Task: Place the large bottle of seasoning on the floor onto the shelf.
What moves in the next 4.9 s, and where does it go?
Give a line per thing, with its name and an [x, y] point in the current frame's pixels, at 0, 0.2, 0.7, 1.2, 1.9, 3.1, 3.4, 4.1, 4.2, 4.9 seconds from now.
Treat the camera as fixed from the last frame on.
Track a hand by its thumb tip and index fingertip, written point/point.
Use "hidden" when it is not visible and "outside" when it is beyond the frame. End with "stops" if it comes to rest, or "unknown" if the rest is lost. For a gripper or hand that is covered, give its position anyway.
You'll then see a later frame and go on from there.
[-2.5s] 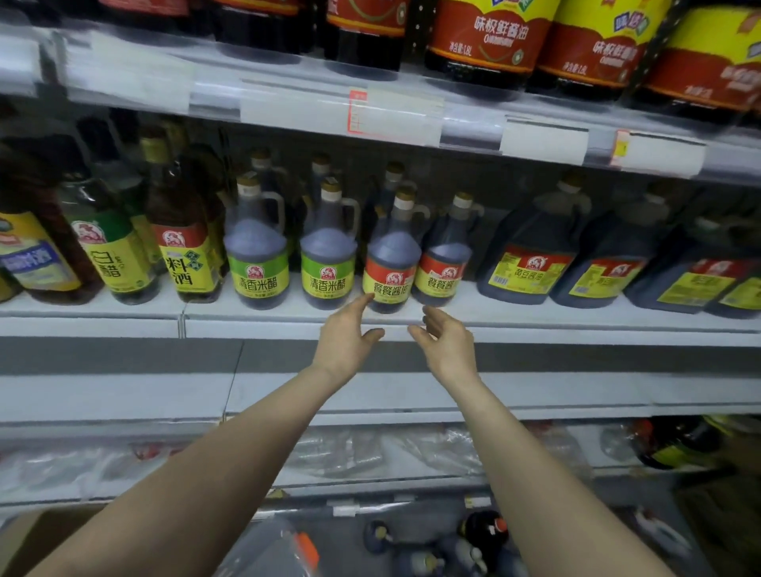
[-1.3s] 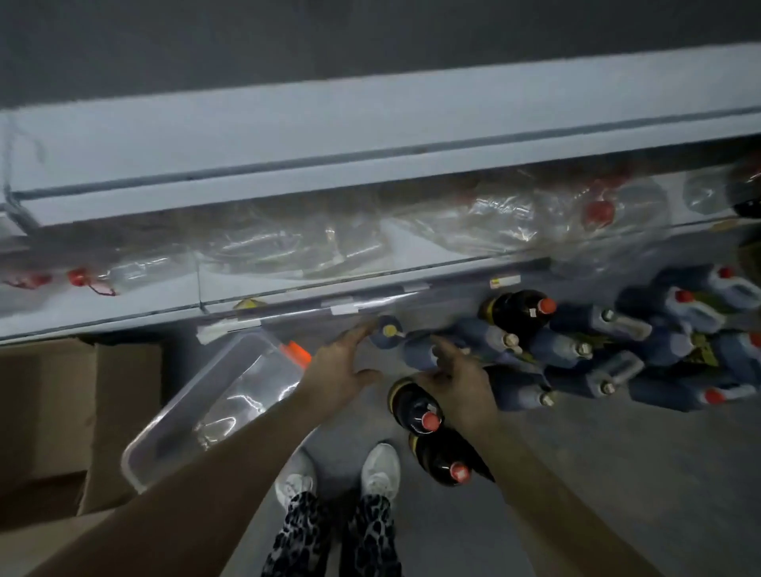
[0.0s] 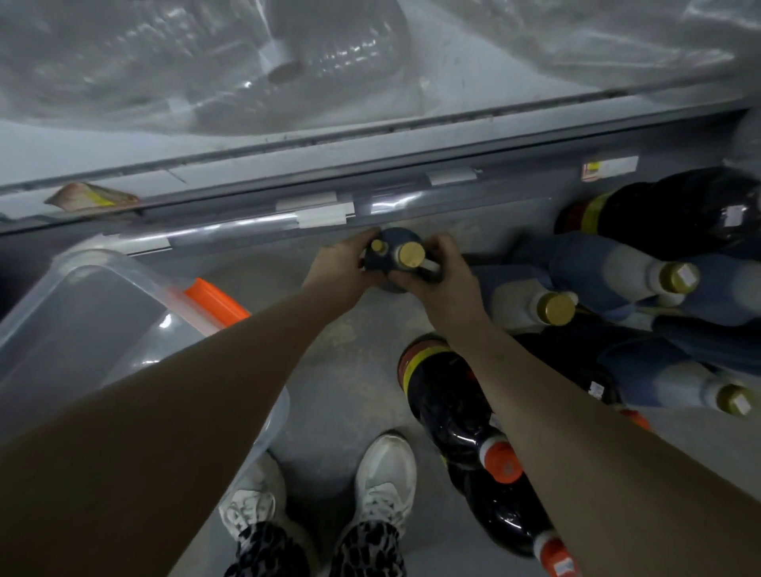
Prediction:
small soy sauce bottle with gold cap and side spout: [396, 255] [399, 265] [466, 262] hidden hidden hidden hidden hidden hidden hidden
left hand: [385, 271]/[378, 227] [382, 263]/[385, 242] [410, 347]/[415, 204] unknown
right hand: [393, 274]/[414, 256] [399, 272]/[423, 271] [482, 274]/[599, 293] unknown

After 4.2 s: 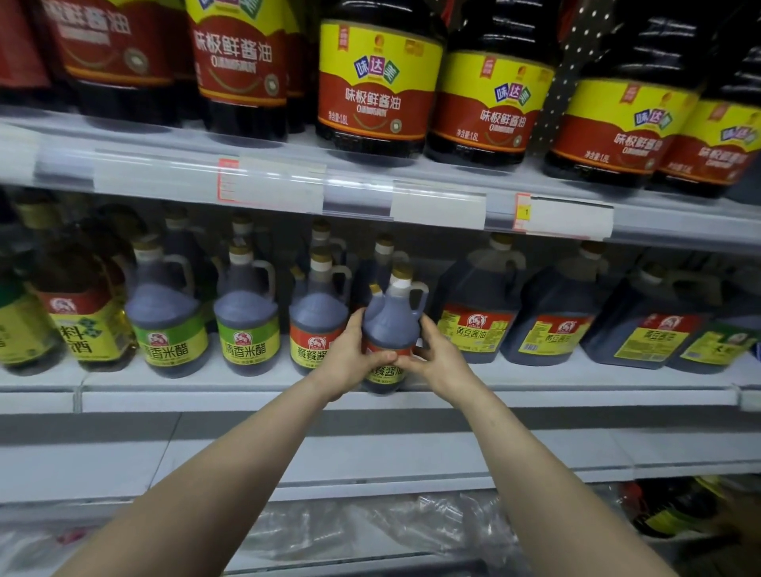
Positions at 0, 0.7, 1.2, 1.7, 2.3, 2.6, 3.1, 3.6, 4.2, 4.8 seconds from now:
small soy sauce bottle with gold cap and side spout: [390, 332] [391, 315] [386, 311] [372, 313] stops
left hand: [397, 355]/[378, 308] [391, 335]/[372, 302] [387, 347]/[364, 313] [425, 460]/[414, 427] outside outside outside outside outside outside
right hand: [389, 356]/[407, 311] [390, 342]/[401, 313] [395, 362]/[408, 318] [448, 465]/[448, 406] outside outside outside outside outside outside

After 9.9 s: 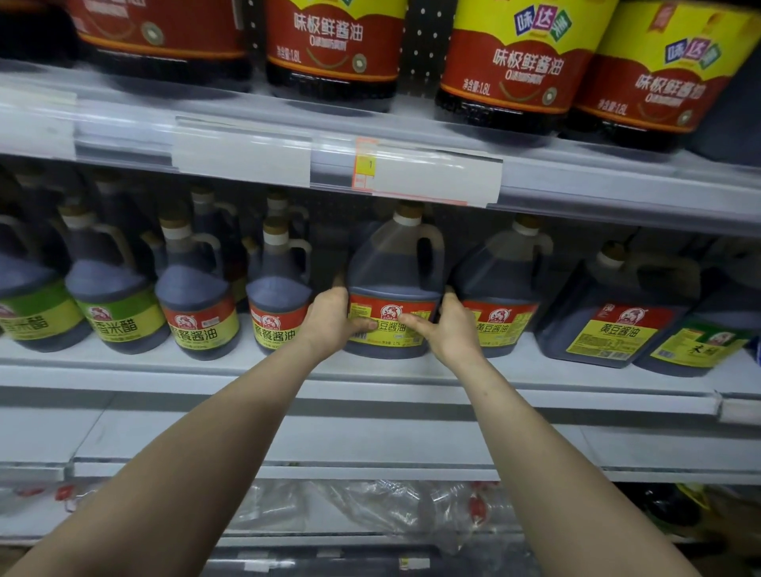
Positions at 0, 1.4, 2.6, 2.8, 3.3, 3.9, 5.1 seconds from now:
left hand: [375, 326]/[356, 302] [458, 570]/[447, 512] outside outside outside outside outside
right hand: [397, 312]/[429, 297] [486, 552]/[497, 501] outside outside outside outside outside

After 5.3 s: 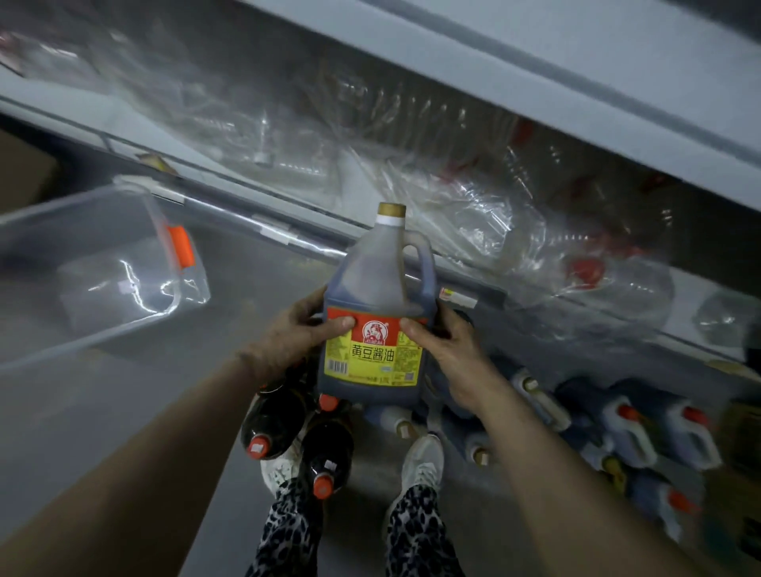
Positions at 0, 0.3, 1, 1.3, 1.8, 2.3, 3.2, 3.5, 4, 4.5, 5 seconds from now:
large soy sauce jug with yellow-red label and cap sticker: [379, 312] [388, 351] hidden hidden hidden hidden hidden hidden hidden hidden hidden
left hand: [351, 324]/[355, 295] [349, 370]/[349, 334] unknown
right hand: [397, 324]/[402, 303] [422, 357]/[428, 319] unknown

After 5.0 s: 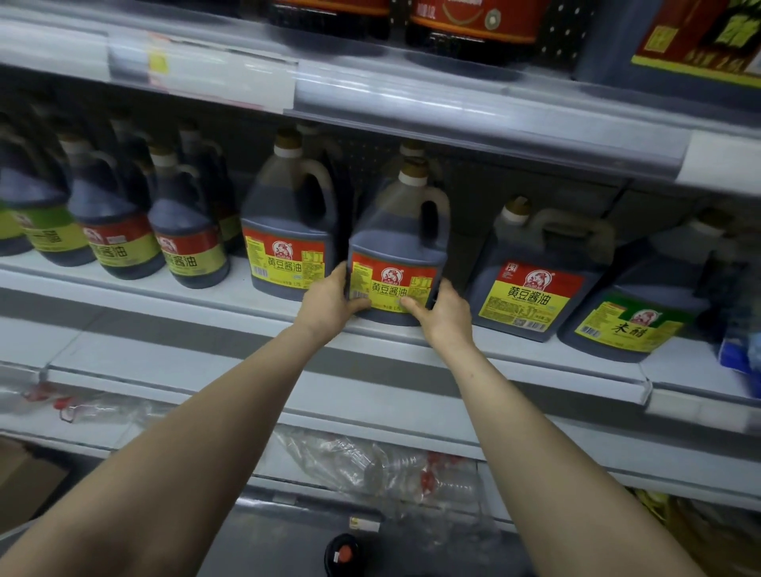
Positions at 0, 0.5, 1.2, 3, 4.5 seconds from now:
large soy sauce jug with yellow-red label and cap sticker: [398, 250] [378, 263] stops
left hand: [369, 303]/[354, 272] [301, 426]/[307, 384] outside outside outside
right hand: [398, 299]/[424, 289] [327, 421]/[357, 388] outside outside outside

